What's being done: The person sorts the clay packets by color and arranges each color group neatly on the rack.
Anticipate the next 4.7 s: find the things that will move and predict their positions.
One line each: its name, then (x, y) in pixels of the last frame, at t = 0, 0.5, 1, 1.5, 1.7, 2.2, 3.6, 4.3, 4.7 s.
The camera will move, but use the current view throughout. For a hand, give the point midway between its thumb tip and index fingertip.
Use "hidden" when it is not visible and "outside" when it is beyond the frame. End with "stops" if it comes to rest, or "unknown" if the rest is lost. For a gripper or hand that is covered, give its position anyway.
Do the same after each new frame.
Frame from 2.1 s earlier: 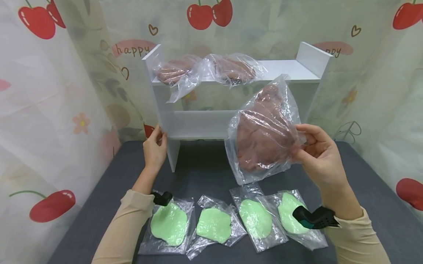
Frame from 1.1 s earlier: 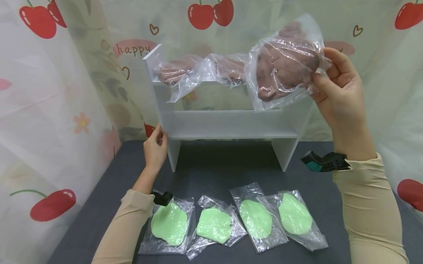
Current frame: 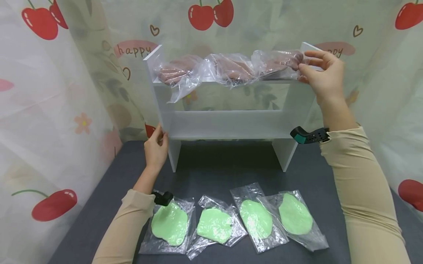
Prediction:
right hand: (296, 63) (300, 66) (306, 76) (298, 104) (287, 121) (279, 154) (284, 195) stops

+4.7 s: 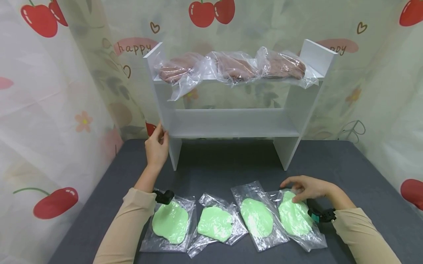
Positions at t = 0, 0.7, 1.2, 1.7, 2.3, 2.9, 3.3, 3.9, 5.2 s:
green clay packet: (295, 214) (283, 196) (272, 187) (263, 179) (252, 167) (241, 153) (234, 149) (218, 141) (202, 126)
right hand: (283, 191) (283, 175) (278, 168) (273, 160) (266, 150) (258, 138) (251, 134) (237, 127) (216, 127)

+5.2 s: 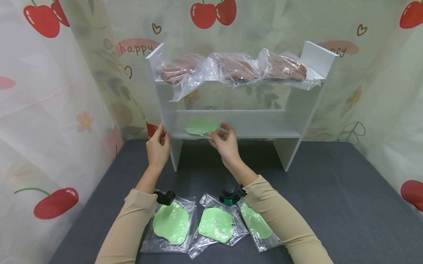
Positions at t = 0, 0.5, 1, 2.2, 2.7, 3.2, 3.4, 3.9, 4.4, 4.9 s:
green clay packet: (203, 127) (201, 129) (198, 128) (194, 123) stops
oval green clay packet: (255, 221) (255, 221) (255, 221) (255, 221) (255, 221) (255, 221) (255, 221) (258, 217) (256, 215) (252, 209)
right hand: (217, 127) (214, 134) (208, 137) (215, 156) (235, 169) (253, 177) (256, 181) (254, 195) (251, 199) (248, 197)

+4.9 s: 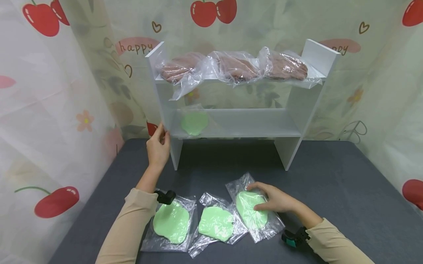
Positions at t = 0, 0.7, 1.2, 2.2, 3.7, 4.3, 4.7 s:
oval green clay packet: (252, 209) (250, 194) (249, 184) (246, 161) (230, 124) (224, 124) (216, 125)
right hand: (248, 196) (250, 183) (252, 178) (252, 155) (239, 123) (230, 125) (221, 128)

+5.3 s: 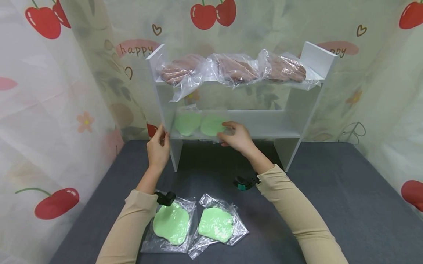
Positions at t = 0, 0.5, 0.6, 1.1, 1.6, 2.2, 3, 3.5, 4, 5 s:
squarish green clay packet: (216, 225) (216, 225) (216, 225) (216, 225) (216, 225) (216, 225) (216, 224) (216, 224) (216, 224) (225, 202)
right hand: (219, 128) (228, 131) (229, 132) (237, 143) (232, 172) (228, 196) (222, 207) (222, 209) (222, 210) (232, 184)

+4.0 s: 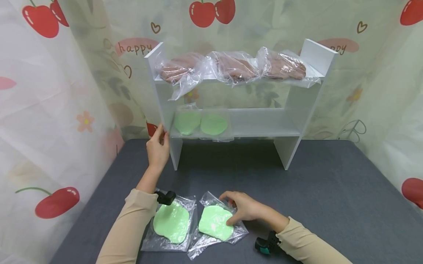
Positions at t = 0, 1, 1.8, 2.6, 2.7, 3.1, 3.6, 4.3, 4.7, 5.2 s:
squarish green clay packet: (216, 223) (224, 200) (232, 184) (239, 163) (240, 160) (245, 148) (251, 132) (244, 124) (241, 124) (238, 121)
right hand: (222, 209) (232, 183) (243, 167) (255, 148) (256, 145) (260, 140) (266, 130) (257, 118) (251, 121) (247, 120)

